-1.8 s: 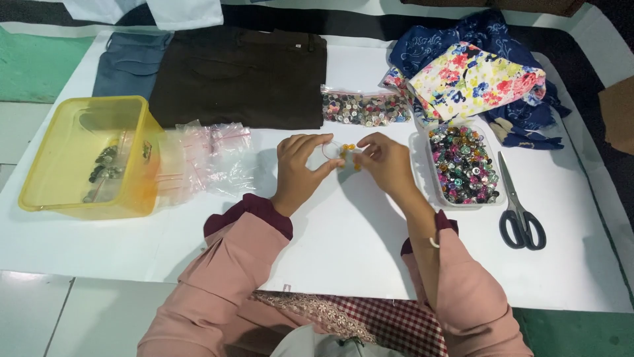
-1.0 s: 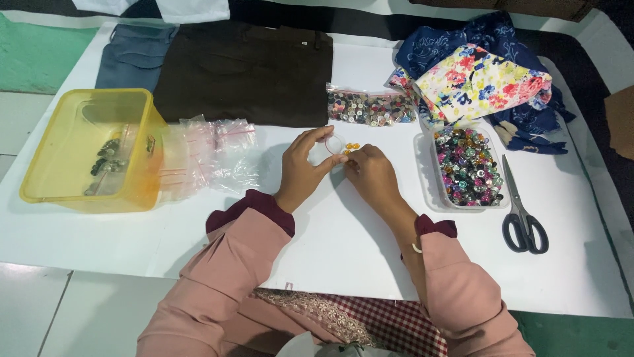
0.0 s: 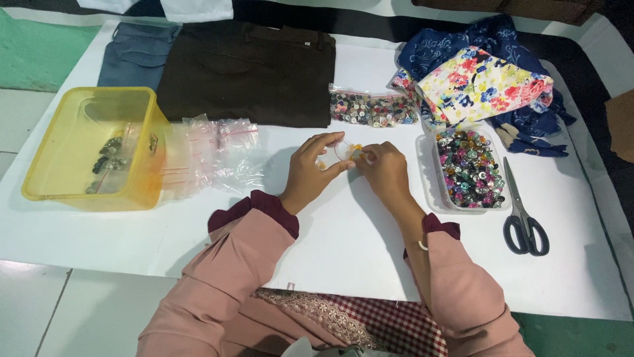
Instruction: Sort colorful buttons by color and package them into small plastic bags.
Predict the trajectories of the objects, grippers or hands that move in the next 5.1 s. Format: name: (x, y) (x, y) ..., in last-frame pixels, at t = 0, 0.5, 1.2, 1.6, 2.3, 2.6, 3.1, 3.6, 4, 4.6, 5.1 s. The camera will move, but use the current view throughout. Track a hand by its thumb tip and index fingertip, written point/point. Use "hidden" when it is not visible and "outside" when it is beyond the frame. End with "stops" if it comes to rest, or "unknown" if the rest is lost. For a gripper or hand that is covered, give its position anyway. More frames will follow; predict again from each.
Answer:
small clear zip bag: (336, 154) (336, 155) (335, 151) (336, 151) (338, 153) (337, 152) (334, 148) (337, 149) (341, 157) (225, 178) (68, 147)
yellow-orange buttons: (355, 149) (353, 147) (324, 164) (324, 164) hidden hidden hidden hidden hidden (216, 190) (85, 154)
left hand: (352, 163)/(343, 133) (353, 164)/(344, 134) (352, 161)/(340, 132) (353, 160)/(341, 131) (353, 161)/(345, 132) (350, 157)/(346, 134) (345, 153)/(338, 126) (348, 155)/(345, 127) (347, 153)/(354, 139) (201, 166)/(221, 152) (25, 141)/(3, 123)
right hand: (362, 159)/(367, 149) (360, 142)/(362, 134) (362, 155)/(351, 142) (368, 153)/(360, 148) (362, 145)/(351, 136) (355, 165)/(346, 159) (360, 146)/(356, 138) (360, 147)/(346, 136) (350, 150)/(349, 147) (234, 183)/(230, 154) (92, 138)/(96, 131)

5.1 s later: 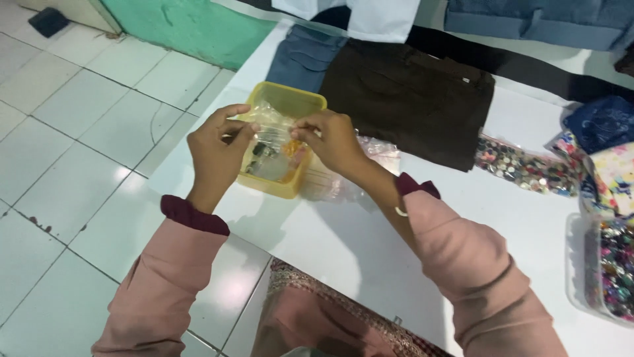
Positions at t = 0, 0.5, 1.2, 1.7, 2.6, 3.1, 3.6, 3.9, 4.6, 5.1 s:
small clear zip bag: (276, 138) (274, 161) hidden hidden hidden hidden hidden hidden hidden hidden
yellow-orange buttons: (291, 149) (288, 180) hidden hidden hidden hidden hidden hidden hidden hidden
left hand: (256, 127)/(248, 109) (261, 156)/(262, 140) (311, 138)/(325, 102) (571, 213)/(605, 193) (619, 259)/(629, 251) (628, 257)/outside (627, 254)/outside (618, 259)/(633, 257) (630, 254)/outside (502, 216)/(512, 211)
right hand: (292, 133)/(295, 128) (286, 174)/(286, 168) (325, 144)/(329, 140) (624, 217)/(621, 211) outside outside outside outside outside (518, 223)/(519, 214)

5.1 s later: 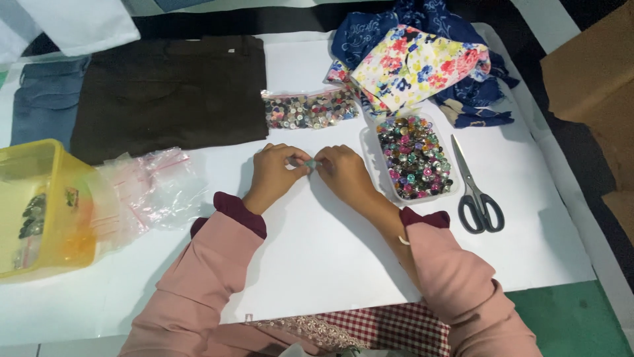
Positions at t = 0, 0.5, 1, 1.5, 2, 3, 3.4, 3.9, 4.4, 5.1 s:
left hand: (304, 169)/(307, 161) (307, 163)/(313, 148) (393, 172)/(398, 164) (407, 159)/(410, 158) (407, 160)/(409, 155) (297, 173)/(296, 171) (298, 169)/(297, 164) (336, 164)/(336, 153) (383, 131)/(385, 126) (390, 127)/(389, 127)
right hand: (322, 168)/(318, 160) (334, 160)/(330, 146) (416, 182)/(411, 172) (423, 168)/(420, 157) (425, 161)/(425, 151) (323, 164)/(317, 154) (318, 162)/(315, 156) (407, 121)/(401, 120) (403, 133)/(401, 127) (410, 128)/(410, 123)

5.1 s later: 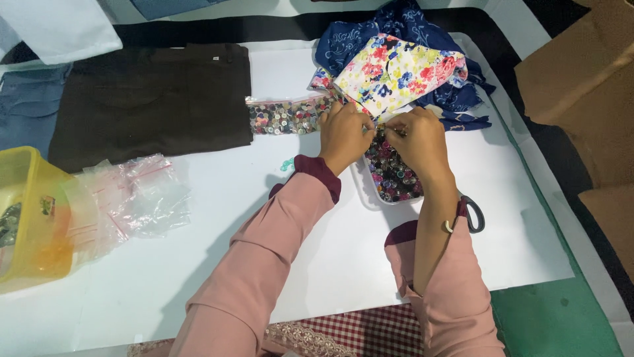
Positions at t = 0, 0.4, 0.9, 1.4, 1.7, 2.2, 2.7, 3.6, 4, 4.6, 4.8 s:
left hand: (369, 132)/(369, 131) (328, 128)/(326, 125) (277, 172)/(279, 169) (279, 175)/(281, 177) (279, 173)/(278, 171) (315, 140)/(313, 132) (392, 176)/(396, 169) (397, 173)/(394, 173) (401, 173)/(398, 170) (341, 168)/(332, 164) (280, 182)/(273, 182)
right hand: (389, 132)/(389, 127) (366, 126)/(362, 119) (303, 175)/(299, 171) (305, 174)/(299, 170) (306, 175)/(299, 170) (322, 162)/(315, 157) (422, 150)/(422, 139) (417, 164)/(421, 157) (420, 157)/(425, 151) (371, 146)/(373, 144) (306, 182)/(313, 174)

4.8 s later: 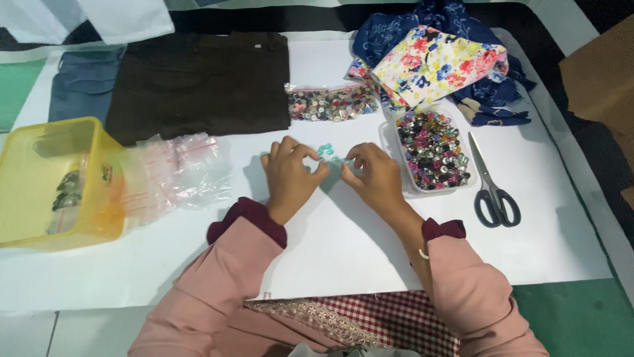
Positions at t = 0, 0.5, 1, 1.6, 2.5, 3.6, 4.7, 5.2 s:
small clear zip bag: hidden hidden (198, 195) (159, 206) (289, 138) (316, 152) (300, 151) (302, 151)
left hand: (319, 165)/(312, 164) (314, 172)/(310, 170) (208, 200)/(206, 183) (164, 207)/(134, 177) (289, 140)/(289, 136) (323, 159)/(320, 129) (318, 154)/(304, 131) (322, 157)/(308, 131)
right hand: (343, 166)/(351, 159) (340, 171)/(345, 163) (291, 174)/(288, 169) (178, 205)/(157, 192) (303, 144)/(322, 101) (325, 152)/(318, 142) (341, 167)/(338, 161) (329, 134)/(330, 125)

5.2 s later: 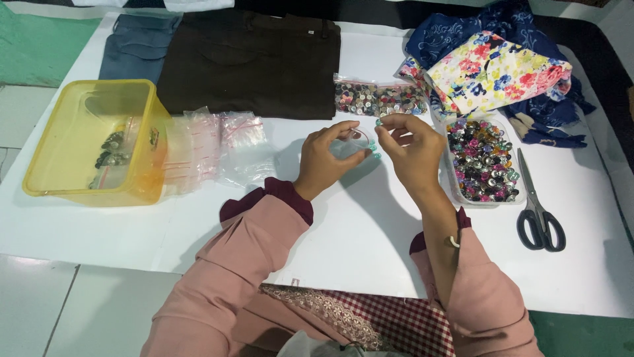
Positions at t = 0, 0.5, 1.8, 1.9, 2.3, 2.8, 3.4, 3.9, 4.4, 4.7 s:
turquoise buttons: (373, 148) (373, 148) (361, 131) (360, 131) (344, 149) stops
left hand: (368, 153)/(359, 124) (368, 151)/(359, 122) (370, 154)/(361, 127) (371, 151)/(361, 124) (366, 146)/(356, 121) (366, 146)/(356, 121) (371, 148)/(359, 124) (363, 141)/(352, 119) (368, 145)/(355, 116) (368, 150)/(359, 118)
right hand: (380, 130)/(383, 121) (377, 133)/(377, 123) (364, 133)/(369, 124) (365, 133)/(367, 126) (378, 140)/(367, 133) (377, 139)/(374, 132) (371, 128)/(373, 114) (363, 154)/(360, 149) (373, 127)/(376, 120) (361, 134)/(364, 123)

